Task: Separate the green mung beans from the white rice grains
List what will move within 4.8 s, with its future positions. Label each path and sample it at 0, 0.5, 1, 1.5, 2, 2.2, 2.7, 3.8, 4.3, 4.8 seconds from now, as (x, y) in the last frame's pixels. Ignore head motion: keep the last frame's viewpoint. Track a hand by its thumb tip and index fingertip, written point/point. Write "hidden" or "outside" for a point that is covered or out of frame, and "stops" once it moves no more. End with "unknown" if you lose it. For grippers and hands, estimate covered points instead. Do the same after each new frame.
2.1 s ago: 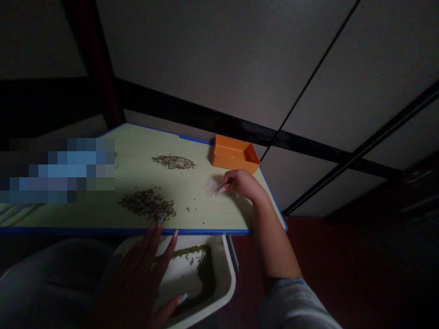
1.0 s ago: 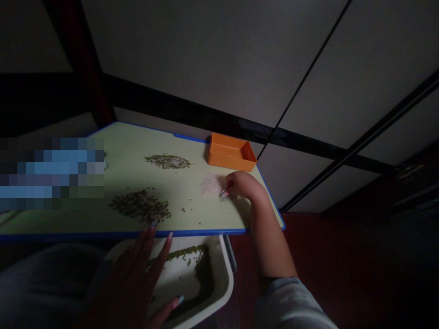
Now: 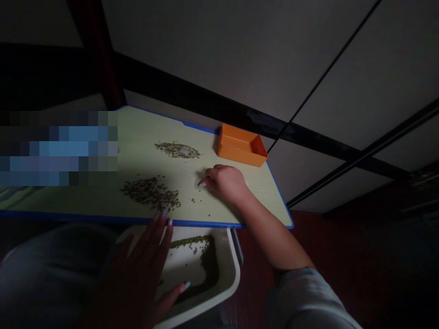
small cluster of green mung beans: (198, 197) (199, 201) (200, 205) (197, 201) (198, 205) (198, 207) (199, 212) (196, 196) (194, 196) (193, 200)
right hand: (203, 182)/(209, 181) (206, 195)/(210, 193) (208, 211)/(212, 208) (206, 194)/(211, 192) (205, 202)/(209, 201) (203, 206)/(209, 205) (203, 217)/(214, 213) (215, 185)/(222, 188) (199, 188)/(203, 188) (198, 196)/(202, 197)

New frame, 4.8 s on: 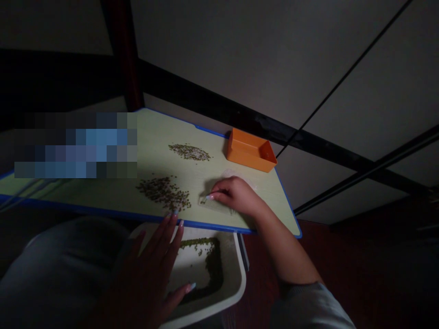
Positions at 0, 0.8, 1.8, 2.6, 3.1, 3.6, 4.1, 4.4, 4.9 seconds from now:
right hand: (208, 198)/(212, 199) (220, 194)/(227, 197) (210, 190)/(212, 190) (212, 185)/(214, 186) (206, 193)/(209, 193) (210, 199)/(214, 200) (208, 198)/(214, 199) (202, 199)/(207, 199) (195, 199)/(196, 194)

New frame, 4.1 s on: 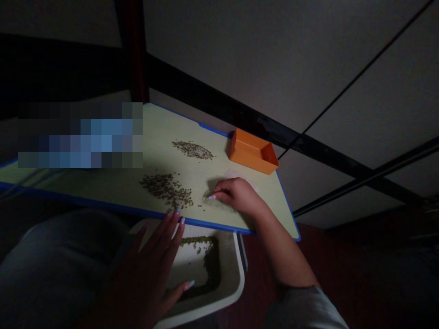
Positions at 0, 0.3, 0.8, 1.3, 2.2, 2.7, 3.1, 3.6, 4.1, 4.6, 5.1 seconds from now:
small cluster of green mung beans: (202, 204) (200, 204) (198, 204) (197, 208) (197, 211) (196, 211) (196, 212) (196, 212) (195, 212) (195, 214) (192, 204)
right hand: (211, 197)/(216, 198) (204, 197)/(209, 197) (197, 197)/(198, 192) (198, 201)/(198, 197) (198, 203)/(202, 199) (197, 199)/(198, 196) (197, 202)/(200, 198) (197, 201)/(198, 197) (196, 203)/(197, 199) (195, 208)/(197, 205) (197, 210)/(199, 202)

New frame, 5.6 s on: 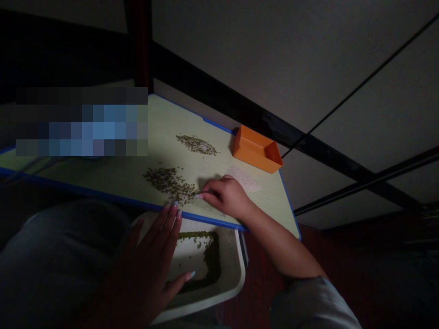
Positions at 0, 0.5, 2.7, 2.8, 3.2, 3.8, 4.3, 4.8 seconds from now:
small cluster of green mung beans: (193, 196) (201, 190) (202, 184) (202, 184) (202, 184) (202, 184) (202, 184) (192, 191)
right hand: (197, 198)/(204, 195) (213, 189)/(219, 189) (233, 172)/(236, 173) (230, 171)/(234, 173) (229, 171)/(232, 173) (217, 178)/(222, 178) (196, 169)/(201, 168) (189, 181)/(195, 181)

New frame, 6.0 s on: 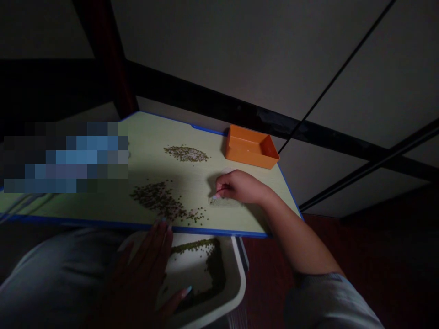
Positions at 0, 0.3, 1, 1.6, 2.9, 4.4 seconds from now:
left hand: (182, 281)/(173, 236) (185, 282)/(174, 234) (184, 281)/(175, 234) (191, 288)/(175, 234) stops
right hand: (216, 196)/(221, 197) (218, 186)/(223, 187) (213, 198)/(217, 199) (210, 196)/(215, 197) (211, 203)/(217, 203) (205, 207)/(212, 206)

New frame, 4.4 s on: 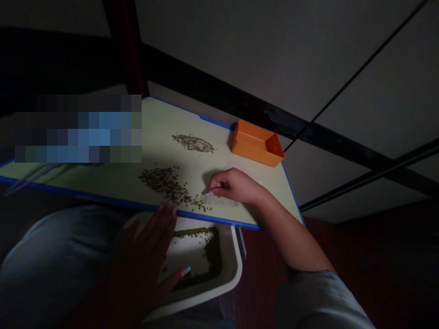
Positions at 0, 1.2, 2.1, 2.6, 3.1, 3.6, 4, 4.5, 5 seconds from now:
right hand: (209, 195)/(216, 195) (206, 199)/(212, 199) (213, 196)/(221, 195) (211, 194)/(218, 194) (209, 199)/(218, 198) (210, 202)/(219, 201) (207, 203)/(215, 202) (204, 200)/(212, 199) (204, 205)/(213, 204)

